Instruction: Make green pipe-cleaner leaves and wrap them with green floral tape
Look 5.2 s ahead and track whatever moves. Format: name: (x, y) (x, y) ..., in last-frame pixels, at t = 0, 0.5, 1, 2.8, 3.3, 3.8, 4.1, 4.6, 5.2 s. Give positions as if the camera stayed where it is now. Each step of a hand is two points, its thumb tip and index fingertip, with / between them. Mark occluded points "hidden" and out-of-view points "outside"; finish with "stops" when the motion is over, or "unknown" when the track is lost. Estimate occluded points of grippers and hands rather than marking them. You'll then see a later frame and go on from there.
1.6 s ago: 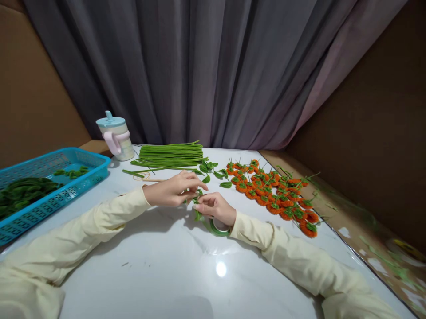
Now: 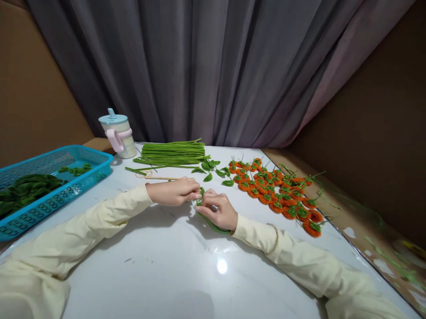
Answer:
left hand: (201, 195)/(193, 200) (200, 196)/(192, 200) (201, 189)/(199, 190) (227, 153)/(225, 149) (190, 50)/(188, 71) (182, 191)/(190, 190) (180, 208)/(189, 204) (180, 201)/(184, 199) (181, 207)/(185, 204)

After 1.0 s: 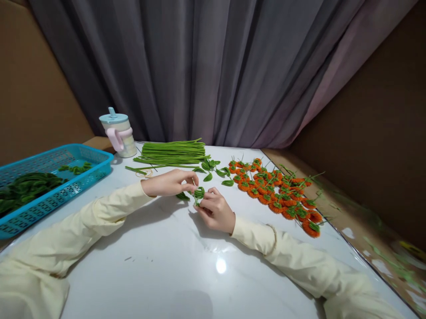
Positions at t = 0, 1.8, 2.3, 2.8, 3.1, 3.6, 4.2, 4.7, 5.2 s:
roll of green floral tape: hidden (222, 220) (222, 220) (222, 220) (223, 221) (226, 229) stops
green pipe-cleaner leaf: (182, 196) (182, 196) (182, 196) (182, 196) (183, 197) (183, 198) (186, 201) (188, 203) (189, 205)
left hand: (200, 189)/(198, 190) (227, 153)/(226, 149) (190, 49)/(189, 70) (182, 190)/(190, 189) (179, 208)/(189, 203) (180, 200)/(184, 199) (180, 206)/(185, 204) (188, 205)/(192, 211) (203, 210)/(203, 215)

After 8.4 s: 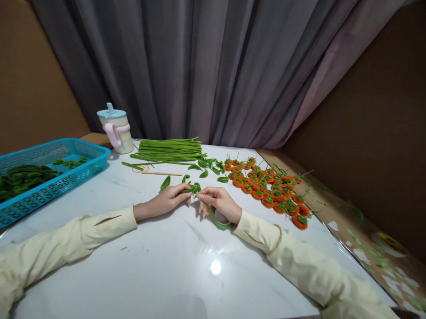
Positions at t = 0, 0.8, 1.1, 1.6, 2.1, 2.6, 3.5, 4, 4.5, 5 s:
green pipe-cleaner leaf: (186, 191) (192, 197) (193, 199) (192, 200) (191, 201) (192, 201) (188, 195) (188, 194) stops
left hand: (191, 194)/(192, 197) (185, 197)/(197, 191) (186, 199)/(197, 195) (190, 202)/(196, 198) (189, 203)/(200, 197) (190, 204)/(199, 199) (191, 198)/(196, 197) (194, 198)/(194, 200) (195, 196)/(195, 201) (198, 194)/(198, 199)
right hand: (199, 196)/(199, 200) (198, 194)/(198, 198) (197, 194)/(200, 198) (198, 195)/(201, 200) (197, 196)/(201, 201) (198, 197)/(200, 200) (198, 196)/(201, 190) stops

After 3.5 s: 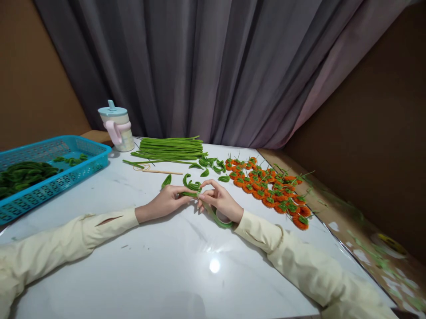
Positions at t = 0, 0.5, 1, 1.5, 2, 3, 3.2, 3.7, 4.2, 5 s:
green pipe-cleaner leaf: (189, 194) (189, 193) (187, 192) (187, 191) (190, 184) (188, 186) (188, 186) (189, 187) (190, 187) (191, 193)
left hand: (192, 197)/(197, 196) (195, 197)/(195, 199) (196, 195)/(195, 200) (199, 193)/(199, 198) (200, 186)/(198, 190) (198, 189)/(197, 191) (199, 188)/(197, 192) (199, 191)/(197, 193) (200, 190)/(199, 194) (192, 191)/(195, 198)
right hand: (200, 195)/(202, 189) (199, 196)/(201, 193) (200, 197)/(201, 195) (201, 192)/(201, 192) (203, 189)/(203, 188) (203, 191)/(203, 191) (203, 191)/(204, 191) (202, 196)/(203, 196) stops

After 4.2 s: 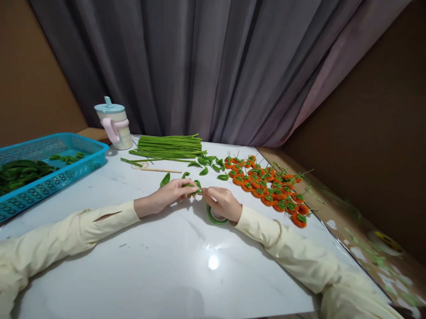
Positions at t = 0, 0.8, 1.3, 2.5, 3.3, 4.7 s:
green pipe-cleaner leaf: (189, 186) (190, 192) hidden (186, 206) stops
left hand: (199, 189)/(198, 193) (190, 190)/(194, 197) (190, 187)/(194, 193) (197, 200)/(193, 208) (197, 197)/(196, 201) (198, 200)/(194, 206)
right hand: (205, 194)/(201, 199) (197, 196)/(200, 197) (199, 194)/(197, 196) (201, 203)/(199, 207) (201, 199)/(200, 202) (198, 203)/(197, 206)

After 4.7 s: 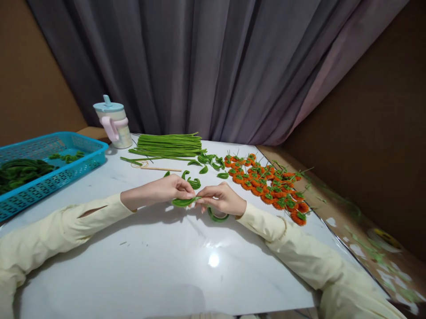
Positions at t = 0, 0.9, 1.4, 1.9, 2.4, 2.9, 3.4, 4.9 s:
green pipe-cleaner leaf: (183, 202) (183, 205) (184, 207) (181, 207) (181, 204) (177, 207) (174, 209) (187, 189)
left hand: (197, 197)/(193, 204) (194, 195)/(196, 198) (194, 204)/(191, 208) (188, 204)/(189, 208) (196, 199)/(194, 200) (187, 199)/(188, 207) (187, 211)/(185, 221) (195, 194)/(194, 195)
right hand: (198, 201)/(196, 204) (200, 198)/(198, 202) (196, 209)/(195, 213) (195, 209)/(194, 212) (197, 204)/(197, 207) (195, 204)/(195, 208) (194, 212)/(194, 210) (195, 196)/(189, 202)

